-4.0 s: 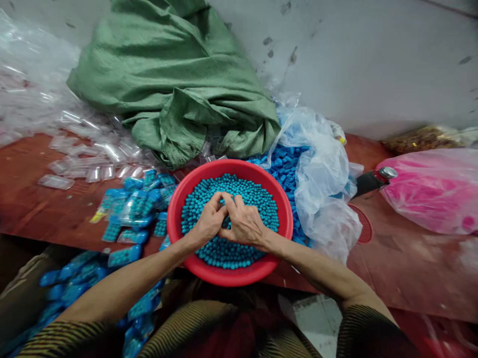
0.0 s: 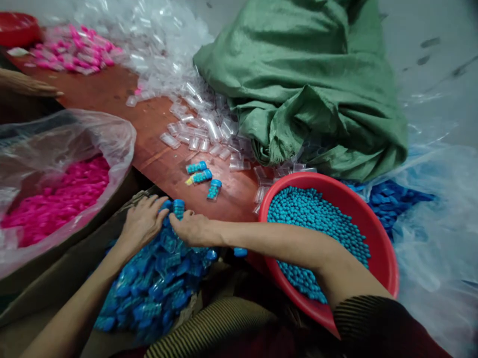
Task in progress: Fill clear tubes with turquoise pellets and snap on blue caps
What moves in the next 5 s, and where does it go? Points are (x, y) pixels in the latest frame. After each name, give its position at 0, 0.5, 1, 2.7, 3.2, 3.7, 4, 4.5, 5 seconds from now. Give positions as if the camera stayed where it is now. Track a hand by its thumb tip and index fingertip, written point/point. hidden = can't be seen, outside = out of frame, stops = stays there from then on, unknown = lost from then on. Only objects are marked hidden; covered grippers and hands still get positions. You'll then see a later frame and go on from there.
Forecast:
green woven sack: (310, 89) (310, 89) (310, 89) (310, 89) (310, 89) (310, 89) (310, 89) (328, 65) (333, 47)
pile of filled blue-capped tubes: (168, 231) (155, 248) (155, 248) hidden hidden hidden hidden hidden hidden
small bunch of filled blue-capped tubes: (200, 173) (195, 173) (167, 231) hidden hidden hidden hidden hidden hidden
left hand: (165, 208)/(168, 199) (254, 257)/(256, 236) (181, 246)/(183, 242) (300, 207)/(303, 194) unknown
right hand: (182, 229)/(173, 214) (193, 183)/(188, 167) (169, 238)/(166, 217) (293, 227)/(278, 225) unknown

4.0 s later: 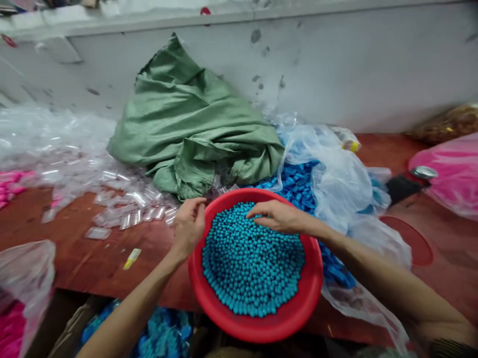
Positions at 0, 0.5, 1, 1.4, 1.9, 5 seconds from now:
green woven sack: (193, 127) (191, 123) (186, 113) (184, 116) hidden (187, 120)
left hand: (204, 207)/(208, 203) (192, 180)/(191, 179) (169, 146)/(155, 135) (176, 173)/(176, 166) (215, 201)/(206, 192) (206, 173)/(205, 165)
right hand: (257, 218)/(247, 219) (228, 180)/(224, 176) (251, 148)/(251, 150) (242, 160)/(244, 162) unknown

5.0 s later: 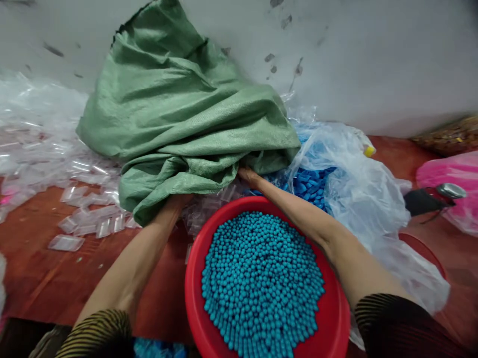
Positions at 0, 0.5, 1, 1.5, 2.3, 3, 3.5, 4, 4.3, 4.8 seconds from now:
green woven sack: (187, 109) (183, 121) (188, 137) stops
handful of empty clear tubes: (217, 194) (225, 191) (237, 217) (254, 250) (249, 250) (247, 250) (242, 243) stops
bunch of clear tubes: hidden hidden hidden hidden hidden hidden (241, 271) (249, 267) (258, 266) (257, 267)

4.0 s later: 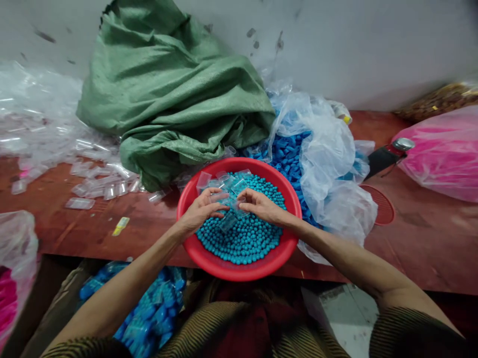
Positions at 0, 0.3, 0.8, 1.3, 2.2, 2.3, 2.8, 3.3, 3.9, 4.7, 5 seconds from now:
bunch of clear tubes: (224, 202) (229, 197) (227, 196) (196, 197) (226, 241) (227, 241) (233, 221) (237, 232) (232, 218) stops
left hand: (225, 204)/(222, 192) (228, 199)/(223, 190) (230, 207)/(232, 185) (208, 201)/(204, 190) (224, 250)/(228, 241) (224, 251)/(229, 239) (229, 244)/(237, 232) (234, 253)/(241, 225) (236, 230)/(236, 209) (230, 238)/(235, 215) (232, 234)/(228, 212)
right hand: (239, 205)/(238, 201) (236, 193)/(240, 191) (235, 197)/(235, 192) (233, 205)/(228, 203) (223, 212)/(221, 211) (216, 215)/(218, 210) (243, 221)/(242, 223) (235, 208)/(228, 208) (242, 205)/(244, 204) (254, 198)/(252, 202) (253, 185)/(250, 187)

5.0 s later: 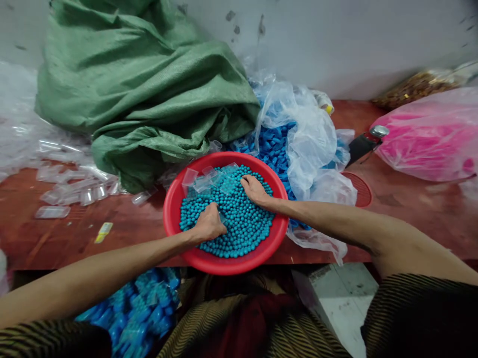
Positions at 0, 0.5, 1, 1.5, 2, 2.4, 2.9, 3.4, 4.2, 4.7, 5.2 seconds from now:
bunch of clear tubes: (222, 217) (227, 203) (229, 196) (231, 201) (235, 204) (240, 226) (232, 236) (235, 244) (223, 240) stops
left hand: (222, 230)/(218, 208) (240, 210)/(234, 185) (242, 205)/(228, 183) (246, 212)/(229, 186) (248, 220)/(232, 190) (244, 252)/(239, 209) (222, 255)/(233, 218) (229, 255)/(238, 237) (199, 228)/(204, 222) (195, 218)/(200, 221) (204, 203)/(201, 194)
right hand: (241, 179)/(238, 181) (230, 178)/(225, 184) (234, 170)/(225, 179) (234, 188)/(224, 181) (241, 198)/(229, 186) (247, 221)/(240, 213) (245, 238)/(239, 232) (242, 244)/(242, 243) (216, 195)/(213, 198) (201, 209)/(197, 211) (228, 190)/(217, 188)

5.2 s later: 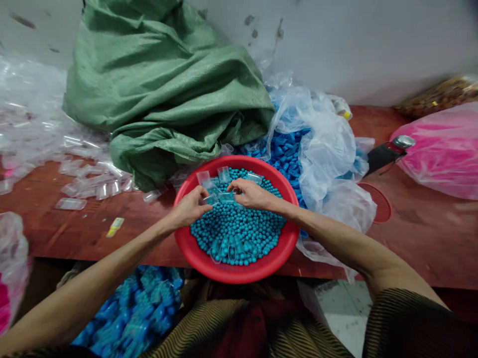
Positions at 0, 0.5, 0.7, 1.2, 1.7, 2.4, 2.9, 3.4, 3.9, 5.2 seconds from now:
bunch of clear tubes: (210, 198) (227, 207) (231, 207) (227, 204) (227, 191) (225, 204) (226, 211) (236, 207) (236, 209) (222, 209)
left hand: (213, 208)/(210, 198) (222, 214)/(227, 205) (236, 204)/(230, 201) (231, 194)/(228, 188) (237, 205)/(235, 190) (232, 216)/(230, 200) (229, 222)/(230, 208) (235, 225)/(240, 210) (234, 222)/(239, 206) (229, 219)/(224, 203)
right hand: (237, 196)/(226, 193) (240, 218)/(231, 219) (243, 212)/(236, 210) (238, 203)/(233, 199) (229, 185)/(225, 188) (234, 206)/(232, 210) (260, 198)/(258, 193) (246, 201)/(239, 199) (248, 187)/(243, 183) (250, 199)/(243, 198)

